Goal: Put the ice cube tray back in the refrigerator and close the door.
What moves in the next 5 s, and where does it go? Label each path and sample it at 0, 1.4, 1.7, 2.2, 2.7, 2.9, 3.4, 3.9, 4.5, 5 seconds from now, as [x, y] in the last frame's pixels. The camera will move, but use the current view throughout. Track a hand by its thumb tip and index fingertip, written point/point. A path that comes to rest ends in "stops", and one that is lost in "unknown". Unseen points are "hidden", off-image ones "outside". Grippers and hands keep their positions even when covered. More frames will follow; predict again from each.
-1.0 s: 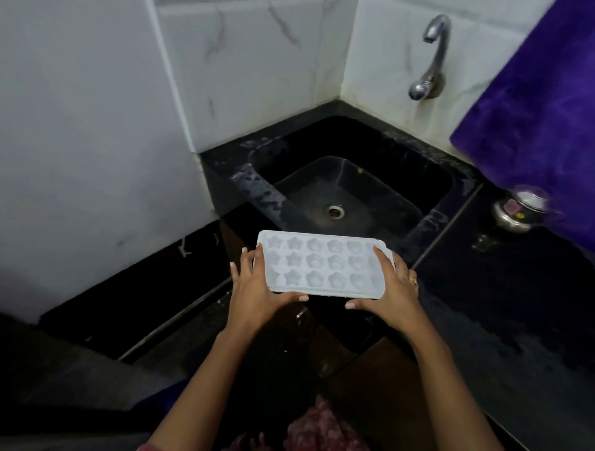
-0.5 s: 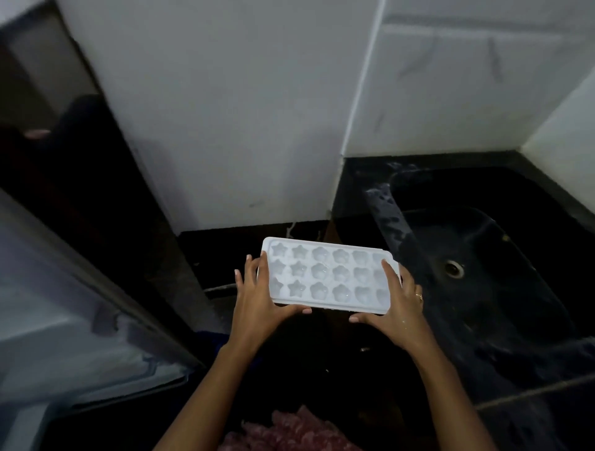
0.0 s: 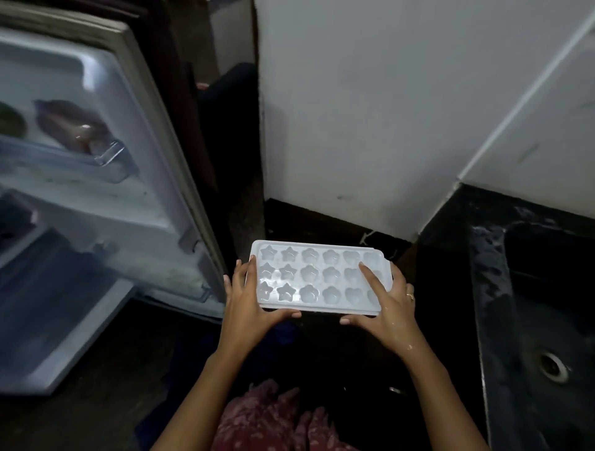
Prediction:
white ice cube tray: [319, 276] outside outside outside outside outside outside outside outside outside
left hand: [303, 312]/[253, 249] outside outside outside outside outside outside outside outside outside
right hand: [338, 321]/[360, 259] [39, 307]/[19, 250] outside outside outside outside outside outside outside outside

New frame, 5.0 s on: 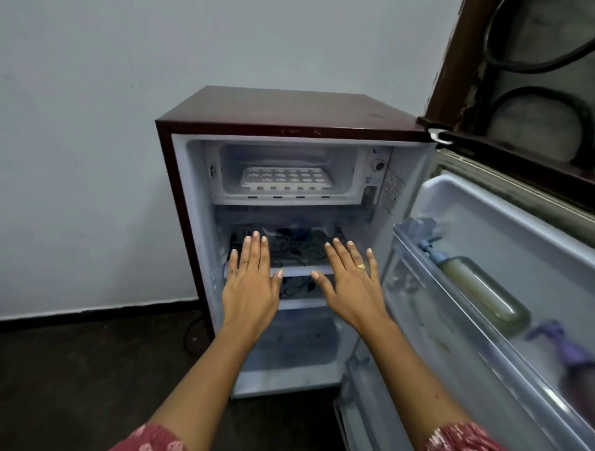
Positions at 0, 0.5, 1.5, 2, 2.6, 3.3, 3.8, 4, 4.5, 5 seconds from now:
maroon refrigerator door: [488, 321] [488, 321] outside outside outside outside [284, 330] [282, 308] [284, 270] [283, 260]
left hand: [281, 269]/[261, 235] [329, 404]/[300, 344] outside outside outside outside/[164, 388] [228, 355]/[135, 279] [220, 307]/[134, 257] [206, 267]/[149, 227] [206, 258]/[158, 217]
right hand: [318, 272]/[328, 237] [397, 438]/[406, 343] unknown

